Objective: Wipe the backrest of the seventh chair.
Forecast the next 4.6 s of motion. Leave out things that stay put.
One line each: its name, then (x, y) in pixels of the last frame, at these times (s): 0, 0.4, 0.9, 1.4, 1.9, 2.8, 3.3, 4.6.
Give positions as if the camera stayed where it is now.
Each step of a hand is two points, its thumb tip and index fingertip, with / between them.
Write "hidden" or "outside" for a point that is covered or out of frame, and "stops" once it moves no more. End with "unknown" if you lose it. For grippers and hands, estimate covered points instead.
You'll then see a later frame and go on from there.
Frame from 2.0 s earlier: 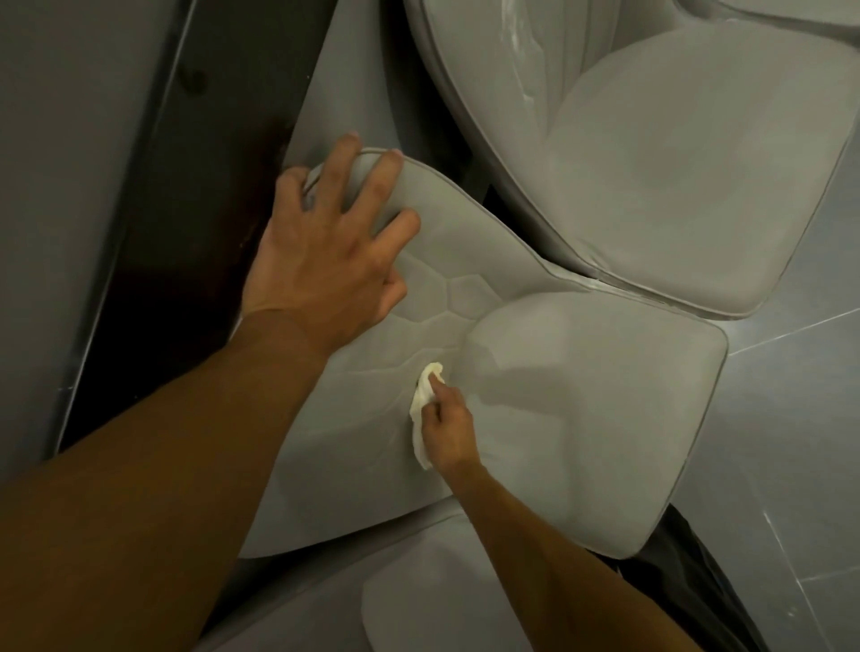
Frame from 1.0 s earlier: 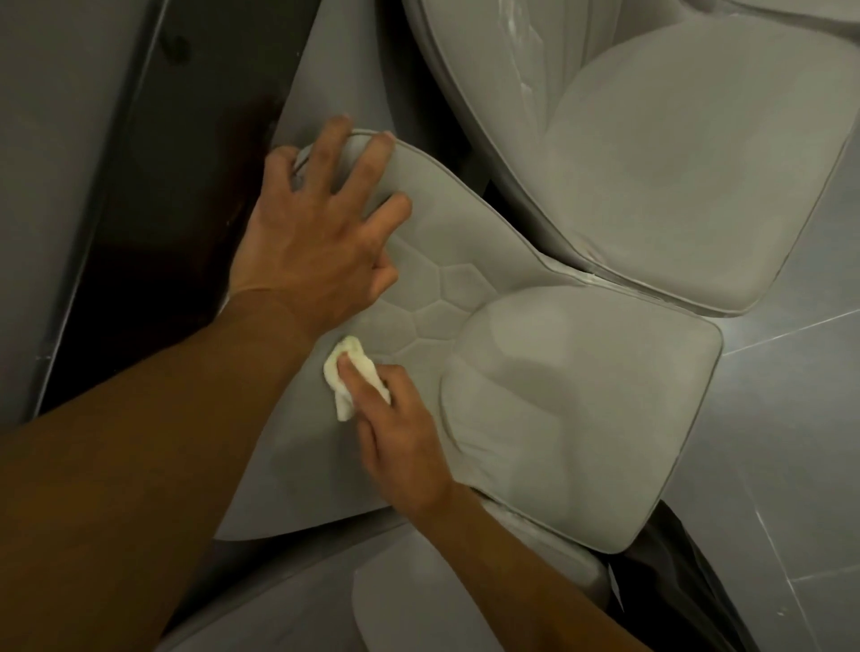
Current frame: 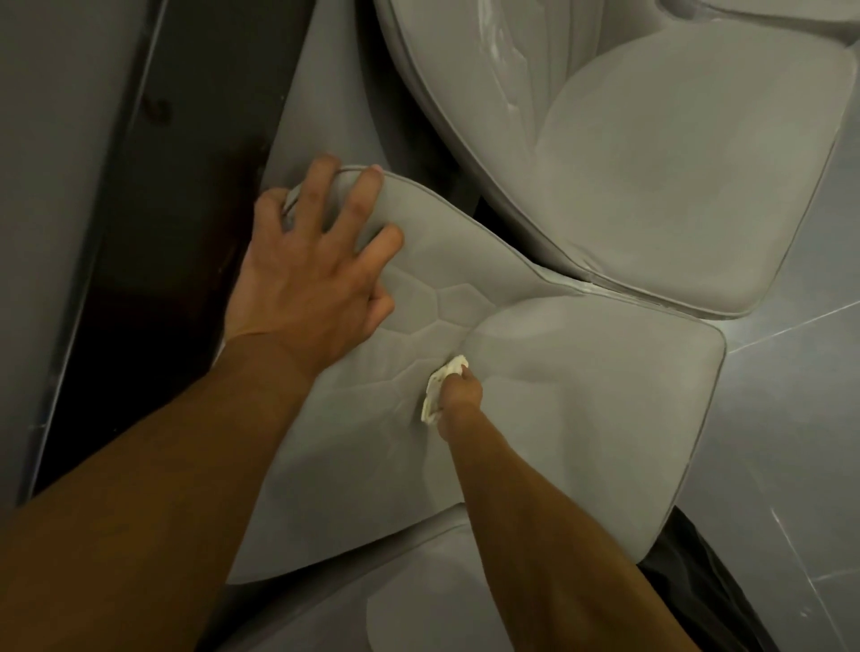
pale yellow wiping cloth: (441, 384) (456, 356) (472, 320) (429, 427) (436, 446) (527, 129) (582, 18) (495, 20)
left hand: (369, 283)/(368, 231) (387, 258)/(373, 223) (387, 252)/(372, 220) (390, 256)/(370, 224) (394, 261)/(373, 221) (410, 254)/(375, 231) (471, 23)/outside outside
right hand: (450, 367)/(447, 364) (463, 364)/(464, 342) (478, 325)/(485, 301) (421, 420)/(423, 425) (440, 448)/(436, 431) (544, 130)/(535, 94) (599, 34)/outside (497, 39)/(492, 15)

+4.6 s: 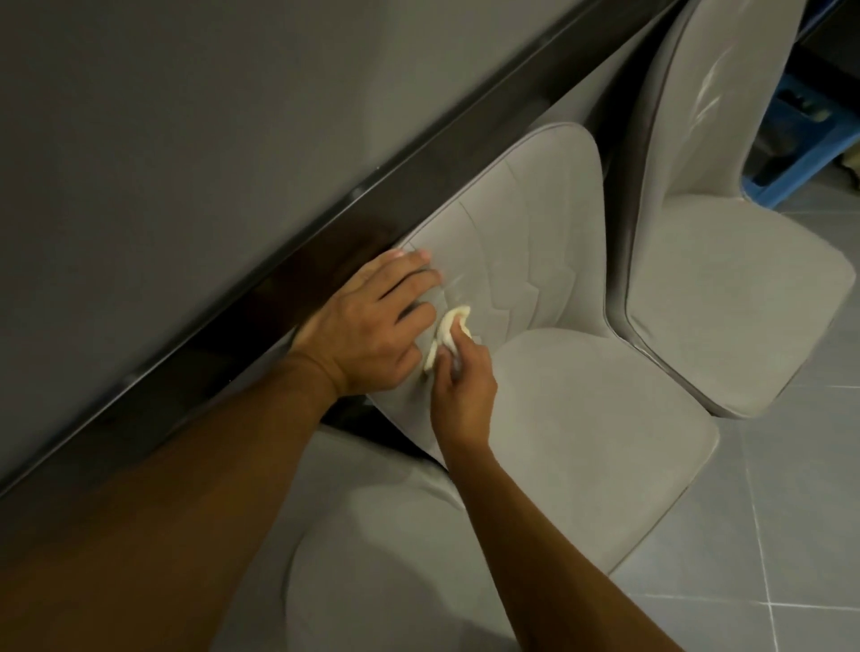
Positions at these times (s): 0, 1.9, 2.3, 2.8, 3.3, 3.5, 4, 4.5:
pale yellow wiping cloth: (450, 332) (465, 305) (494, 300) (507, 290) (537, 240) (537, 243) (557, 225) (499, 332)
right hand: (444, 348)/(452, 324) (471, 322)/(471, 288) (503, 308)/(507, 292) (509, 300)/(525, 282) (536, 257)/(561, 231) (538, 250)/(549, 235) (565, 230)/(572, 219) (503, 337)/(505, 328)

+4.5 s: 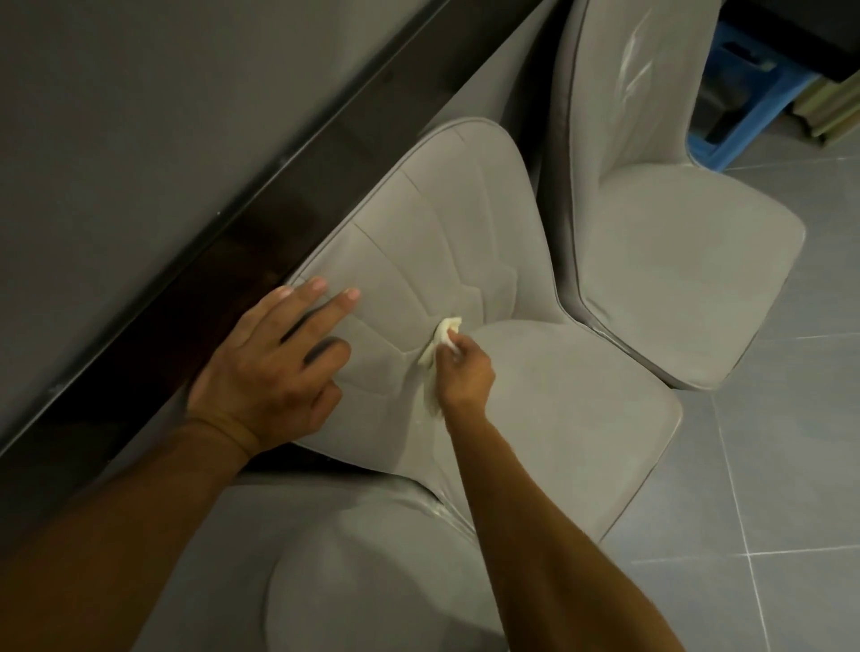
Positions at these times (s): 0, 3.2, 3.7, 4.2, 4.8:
pale yellow wiping cloth: (442, 340) hidden (400, 391) (435, 392) (412, 362)

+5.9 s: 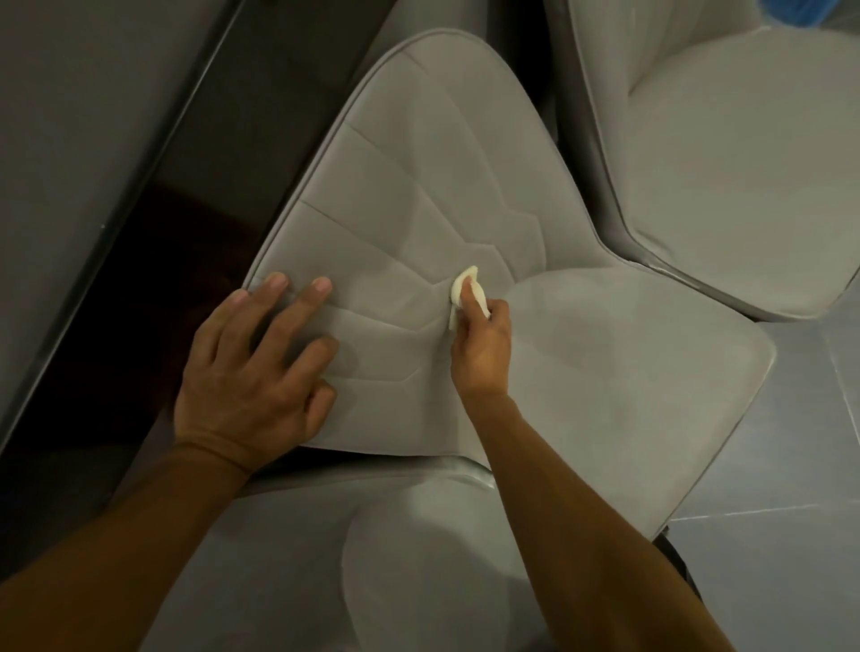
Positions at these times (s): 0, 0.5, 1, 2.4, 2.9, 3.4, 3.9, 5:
pale yellow wiping cloth: (466, 292) (467, 282) (487, 251) (533, 288) (498, 300) (475, 333) (469, 329) (447, 373)
right hand: (446, 296)/(465, 314) (445, 280)/(461, 299) (489, 242)/(485, 263) (523, 310)/(508, 291) (490, 314)/(501, 309) (476, 353)/(471, 329) (448, 344)/(468, 359) (458, 399)/(441, 363)

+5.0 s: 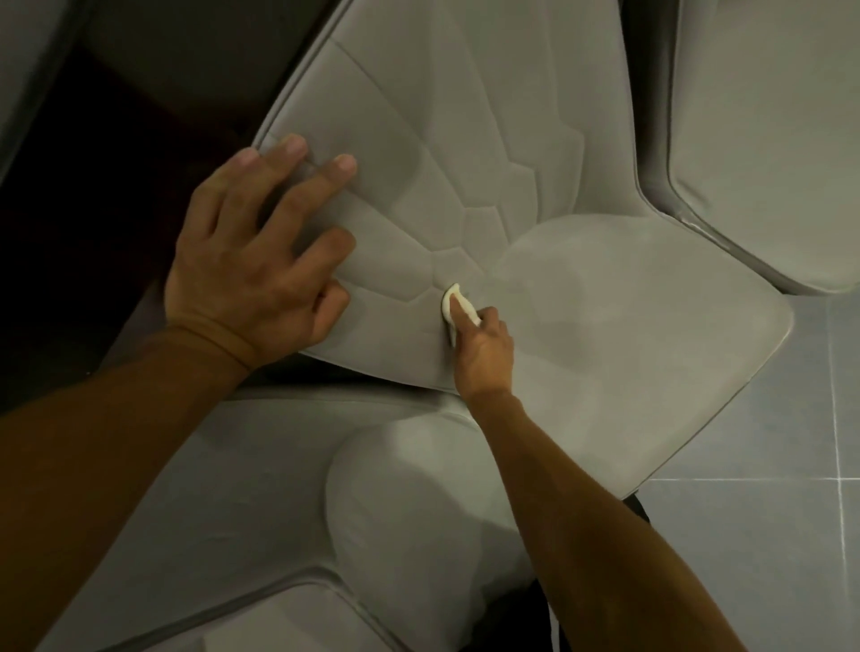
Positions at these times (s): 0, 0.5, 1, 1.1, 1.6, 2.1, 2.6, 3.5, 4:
pale yellow wiping cloth: (457, 308) (480, 308) (468, 305) (457, 321) (447, 330) (423, 320) (443, 335) (494, 258) (450, 261)
right hand: (465, 336)/(451, 297) (487, 331)/(478, 306) (472, 329)/(463, 300) (458, 352)/(447, 320) (437, 352)/(443, 340) (428, 343)/(422, 312) (456, 368)/(434, 329) (471, 277)/(486, 287) (453, 287)/(457, 246)

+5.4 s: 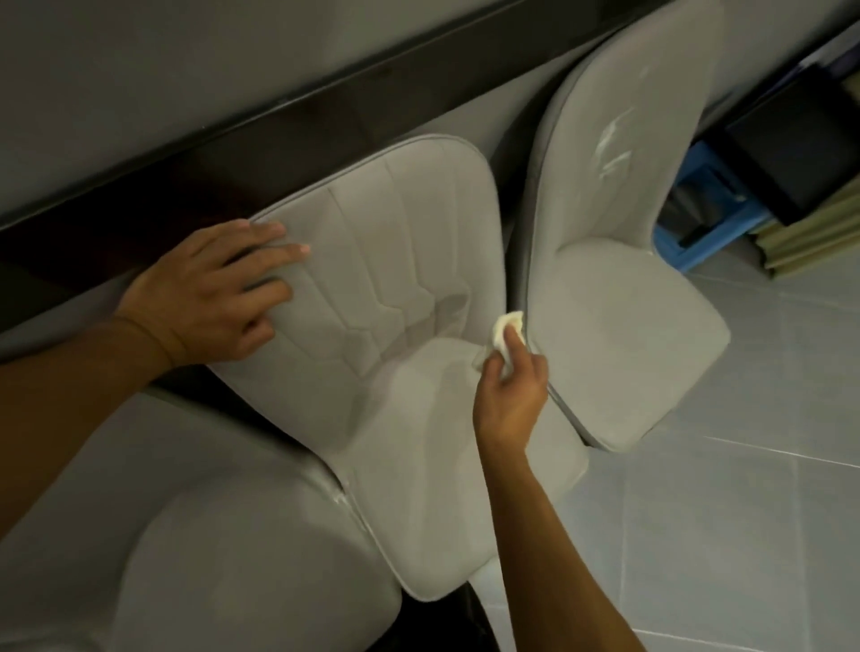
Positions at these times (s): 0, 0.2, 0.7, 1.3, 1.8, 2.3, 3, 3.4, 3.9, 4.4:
pale yellow wiping cloth: (504, 336) (520, 332) (629, 238) (651, 67) (642, 60) (640, 83) (705, 74) (706, 101) (696, 122) (681, 112)
left hand: (272, 301)/(278, 288) (275, 311)/(282, 294) (512, 184)/(528, 148) (593, 127)/(592, 98) (599, 123)/(590, 109) (593, 125)/(589, 110) (587, 125)/(582, 113) (591, 119)/(582, 115) stops
right hand: (493, 355)/(507, 328) (519, 352)/(521, 327) (623, 267)/(634, 229) (647, 99)/(659, 59) (643, 87)/(647, 60) (635, 102)/(635, 85) (694, 97)/(705, 76) (699, 118)/(706, 105) (692, 137)/(696, 128) (678, 129)/(680, 119)

